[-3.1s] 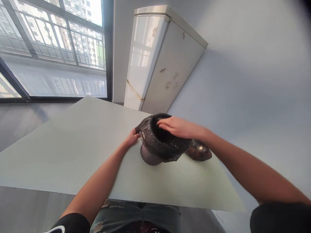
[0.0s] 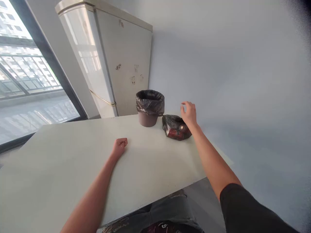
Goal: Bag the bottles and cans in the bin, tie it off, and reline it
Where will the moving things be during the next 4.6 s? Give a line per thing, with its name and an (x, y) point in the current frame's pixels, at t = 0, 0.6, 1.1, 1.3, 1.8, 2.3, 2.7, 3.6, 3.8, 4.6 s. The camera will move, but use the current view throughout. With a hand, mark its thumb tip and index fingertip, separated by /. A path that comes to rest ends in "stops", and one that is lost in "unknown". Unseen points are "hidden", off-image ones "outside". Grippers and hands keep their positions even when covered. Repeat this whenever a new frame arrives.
black plastic bag of recyclables: (176, 127) (142, 144) (141, 142) (142, 141) (140, 140) (137, 141) stops
left hand: (124, 147)/(123, 147) (128, 139)/(131, 135) (126, 137)/(128, 141) (126, 138)/(127, 136) (117, 133)/(118, 138) (116, 132)/(113, 140) (115, 135)/(112, 139) (122, 137)/(116, 137) stops
right hand: (182, 106)/(180, 103) (145, 141)/(151, 145) (162, 130)/(161, 132) (159, 130)/(159, 132) (153, 123)/(154, 126) (151, 122)/(154, 127) (149, 124)/(156, 129) stops

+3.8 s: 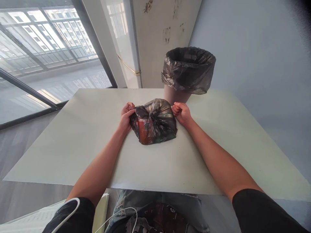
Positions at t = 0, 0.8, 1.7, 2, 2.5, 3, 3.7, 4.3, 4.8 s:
left hand: (138, 111)/(132, 109) (138, 111)/(133, 109) (139, 111)/(133, 110) (139, 111)/(133, 110) (139, 111)/(133, 110) (136, 106)/(136, 111) (118, 102)/(117, 110) (135, 114)/(132, 110) (139, 108)/(141, 108)
right hand: (174, 103)/(182, 110) (173, 103)/(182, 111) (173, 104)/(182, 111) (173, 103)/(182, 111) (173, 103)/(182, 111) (169, 108)/(165, 106) (183, 97)/(183, 106) (170, 113)/(169, 109) (163, 117)/(159, 102)

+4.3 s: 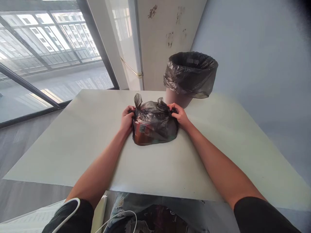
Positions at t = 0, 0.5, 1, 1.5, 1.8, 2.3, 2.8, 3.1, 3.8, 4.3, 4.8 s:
left hand: (136, 116)/(134, 112) (140, 110)/(143, 110) (139, 115)/(141, 106) (138, 117)/(142, 109) (139, 117)/(142, 109) (140, 115)/(141, 108) (140, 115)/(141, 110) (139, 115)/(140, 110) (139, 115)/(141, 110) (139, 115)/(140, 111) (129, 114)/(130, 101)
right hand: (171, 116)/(171, 112) (164, 119)/(160, 105) (169, 116)/(166, 115) (174, 114)/(173, 116) (174, 113)/(172, 116) (168, 115)/(177, 122) (167, 117)/(179, 120) (166, 118)/(179, 120) (166, 118)/(178, 120) (166, 118)/(178, 119) (169, 113)/(177, 120)

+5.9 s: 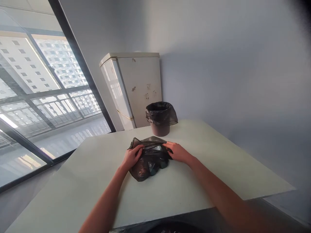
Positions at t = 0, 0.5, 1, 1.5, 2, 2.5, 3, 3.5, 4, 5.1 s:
clear water bottle with teal cap: hidden hidden hidden (152, 152) (151, 151) (152, 151) (151, 151) (152, 153) (153, 155) (127, 131)
clear water bottle with teal cap: hidden (158, 149) (160, 144) (158, 147) (161, 142) (161, 146) (161, 146) (164, 143) (166, 143) hidden
left hand: (141, 150)/(144, 147) (146, 157)/(145, 161) (153, 165)/(158, 165) (148, 153)/(154, 148) (149, 155)/(153, 145) (151, 156)/(153, 146) (150, 156)/(155, 148) (150, 159)/(157, 155) (151, 162)/(154, 160) (130, 141)/(123, 137)
right hand: (169, 151)/(162, 147) (169, 156)/(158, 147) (167, 155)/(160, 152) (168, 151)/(157, 149) (167, 148)/(161, 140) (172, 146)/(164, 145) (167, 155)/(158, 152) (165, 147)/(163, 139) (164, 146)/(163, 139) (163, 151)/(161, 152)

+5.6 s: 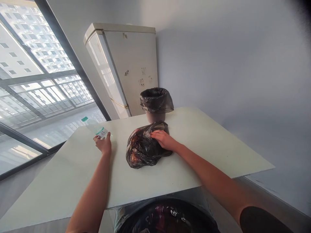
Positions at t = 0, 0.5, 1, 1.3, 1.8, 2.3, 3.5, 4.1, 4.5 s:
black plastic bag of recyclables: (147, 146) (149, 146) (150, 147) (150, 147) (150, 147) (150, 147) (150, 148) (155, 142) (151, 145)
clear water bottle with teal cap: hidden (150, 148) (164, 127) (165, 125) (157, 130) (118, 137) (83, 154) stops
orange soda can: hidden hidden hidden hidden hidden hidden hidden (154, 148) (155, 136)
left hand: (110, 133)/(100, 135) (110, 135)/(101, 136) (108, 136)/(96, 137) (108, 137)/(96, 138) (115, 126)/(115, 126) (126, 149)/(118, 143) (124, 150)/(120, 146) (143, 149)/(145, 140) (137, 145)/(141, 139)
right hand: (157, 138)/(149, 138) (157, 144)/(149, 136) (165, 125)/(162, 123) (169, 122)/(163, 122) (165, 130)/(158, 126) (157, 137)/(155, 140) (152, 151)/(161, 153) (154, 155)/(145, 143) (153, 143)/(156, 132)

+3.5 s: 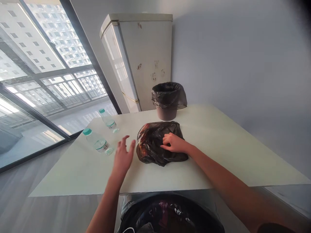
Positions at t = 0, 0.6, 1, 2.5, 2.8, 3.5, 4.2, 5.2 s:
black plastic bag of recyclables: (159, 143) (165, 138) (161, 140) (163, 141) (163, 141) (163, 141) (167, 141) (170, 144)
orange soda can: hidden (163, 144) (164, 132) (128, 128) (128, 127) (129, 126) stops
left hand: (133, 142)/(130, 138) (152, 144)/(154, 135) (146, 140)/(150, 134) (135, 131)/(128, 128) (134, 131)/(126, 128) unknown
right hand: (161, 147)/(169, 149) (162, 151)/(154, 138) (163, 139)/(166, 128) (161, 135)/(160, 137) (161, 135)/(160, 137) (160, 137)/(161, 139) (164, 141)/(162, 142) (164, 142)/(158, 134)

